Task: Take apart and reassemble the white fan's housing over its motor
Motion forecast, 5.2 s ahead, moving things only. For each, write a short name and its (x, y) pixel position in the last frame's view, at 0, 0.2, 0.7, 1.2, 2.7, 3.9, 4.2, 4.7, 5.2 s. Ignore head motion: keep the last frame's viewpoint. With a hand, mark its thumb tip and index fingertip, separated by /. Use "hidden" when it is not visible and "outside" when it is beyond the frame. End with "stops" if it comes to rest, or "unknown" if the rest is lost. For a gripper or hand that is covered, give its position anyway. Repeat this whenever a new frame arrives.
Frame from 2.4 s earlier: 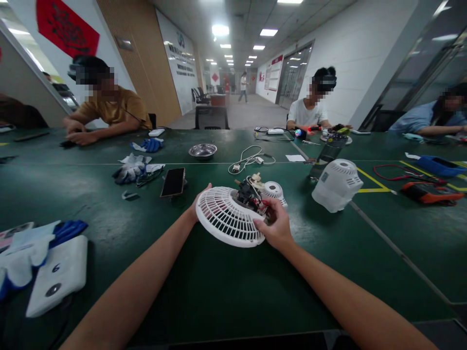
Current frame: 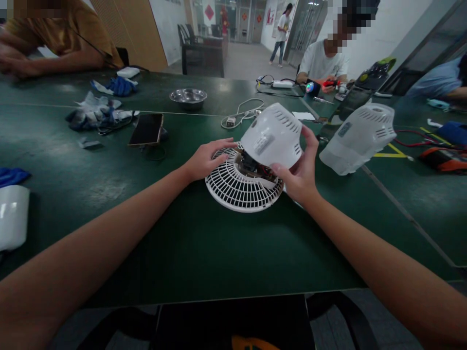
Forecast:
white round fan grille with motor: (243, 183) (244, 185) (244, 184) (243, 189) (241, 193) (249, 190) (249, 191) (249, 192) (248, 186)
white vented motor housing: (272, 137) (267, 140) (255, 147) (257, 151) (256, 155) (255, 155) (254, 155) (254, 156) (257, 153)
left hand: (230, 158)/(235, 146) (232, 154)/(240, 137) (234, 152)/(237, 137) (243, 160)/(242, 151) (244, 183)/(252, 150) (249, 187)/(250, 127) (247, 188)/(249, 128) (245, 194)/(249, 129) (246, 187)/(246, 128)
right hand: (271, 165)/(304, 122) (265, 171)/(292, 125) (258, 177)/(272, 134) (262, 176)/(271, 133) (258, 180)/(268, 138) (266, 186)/(268, 137) (264, 190)/(265, 138) (261, 192)/(265, 139) (267, 184)/(269, 138)

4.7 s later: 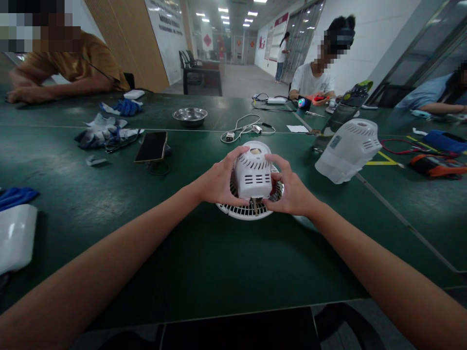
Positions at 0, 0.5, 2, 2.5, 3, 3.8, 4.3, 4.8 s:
white round fan grille with motor: (250, 204) (249, 198) (245, 167) (246, 172) (246, 171) (243, 177) (235, 172) (238, 173)
white vented motor housing: (253, 170) (255, 168) hidden hidden (257, 176) (263, 171) (306, 161) (307, 164)
left hand: (246, 206)/(248, 146) (246, 199)/(245, 146) (227, 159)/(226, 159) (228, 162)/(225, 166) (227, 162)/(225, 164) (224, 165)/(223, 167) (219, 164)/(218, 166) (221, 163)/(220, 166)
right hand: (261, 204)/(263, 155) (266, 196)/(266, 153) unknown

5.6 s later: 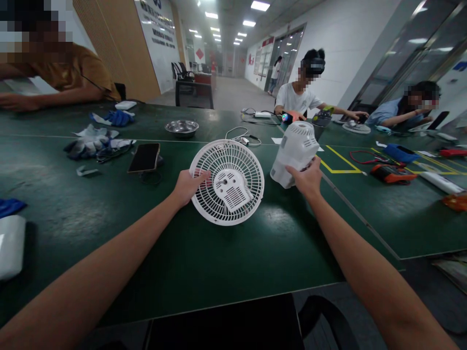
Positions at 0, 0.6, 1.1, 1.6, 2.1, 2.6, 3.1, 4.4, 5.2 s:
white round fan grille with motor: (227, 183) (226, 183) (227, 183) (228, 183) (228, 182) (229, 182) (229, 182) (223, 191) (225, 195)
white vented motor housing: hidden hidden hidden hidden (278, 153) (254, 167) (253, 167) (253, 164) (256, 166)
stack of nested white housings: (295, 153) (316, 155) (317, 157) (316, 160) (313, 166) stops
left hand: (209, 174)/(209, 175) (209, 174)/(209, 175) (210, 173)/(210, 175) (211, 173)/(210, 176) (211, 173)/(210, 175) (211, 173)/(210, 175) (211, 173)/(210, 175) (198, 162)/(207, 174) (206, 171)/(209, 175)
right hand: (286, 168)/(306, 157) (309, 165)/(330, 157) (319, 159)/(337, 150) unknown

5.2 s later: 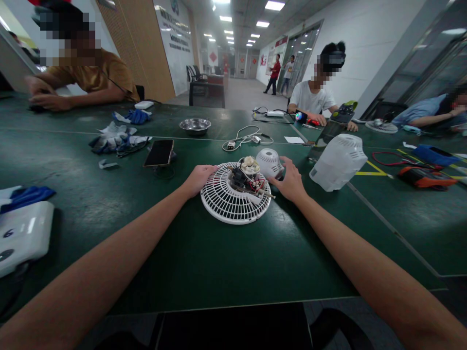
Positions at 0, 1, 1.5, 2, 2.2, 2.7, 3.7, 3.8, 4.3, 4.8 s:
white round fan grille with motor: (236, 193) (235, 194) (236, 198) (236, 199) (236, 204) stops
white vented motor housing: (269, 163) (257, 162) (247, 167) (248, 171) (249, 176) stops
left hand: (218, 167)/(221, 171) (218, 167)/(222, 172) (228, 179)/(233, 168) (232, 182)/(238, 170) (238, 193)/(240, 174) stops
right hand: (269, 178)/(278, 158) (261, 181)/(277, 154) (254, 188)/(259, 156) (260, 187)/(260, 157) (259, 191)/(258, 161) (253, 194)/(258, 159) (253, 192)/(257, 160) (252, 191)/(257, 160) (250, 192)/(256, 162) (250, 195)/(255, 165)

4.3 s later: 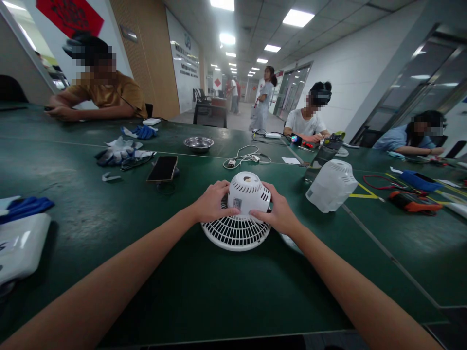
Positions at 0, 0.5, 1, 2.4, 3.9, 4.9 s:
white round fan grille with motor: (235, 225) (235, 225) (239, 217) (238, 210) (244, 195) (238, 192)
white vented motor housing: (249, 195) (248, 195) (250, 196) (252, 192) (259, 194) (291, 190)
left hand: (239, 211)/(241, 190) (240, 213)/(241, 190) (235, 201)/(238, 176) (224, 187)/(227, 175) (229, 191)/(226, 192) (222, 190)/(221, 188)
right hand: (250, 211)/(256, 182) (250, 214)/(255, 185) (253, 217)/(260, 178) (265, 208)/(265, 177) (263, 196)/(259, 188) (326, 184)/(351, 172)

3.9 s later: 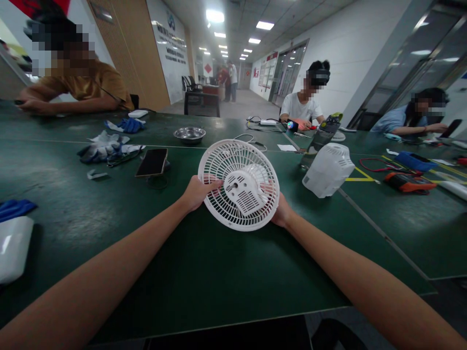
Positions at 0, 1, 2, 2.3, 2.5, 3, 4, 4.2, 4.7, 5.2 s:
white vented motor housing: (255, 183) (288, 177) (288, 176) hidden hidden hidden hidden hidden hidden hidden
white vented motor housing: hidden hidden hidden hidden hidden (339, 149) (328, 143) (283, 159) (273, 174) (273, 174)
stack of nested white housings: (328, 170) (327, 168) (297, 158) (323, 153) (327, 158) (325, 163) (315, 168) stops
right hand: (258, 185)/(254, 177) (323, 170)/(349, 156) (291, 170)/(315, 159) (312, 167)/(339, 157) (318, 168)/(345, 160) (326, 164)/(352, 155) (318, 163)/(348, 146) (285, 175)/(300, 160) (272, 187)/(282, 175) (254, 190)/(251, 195)

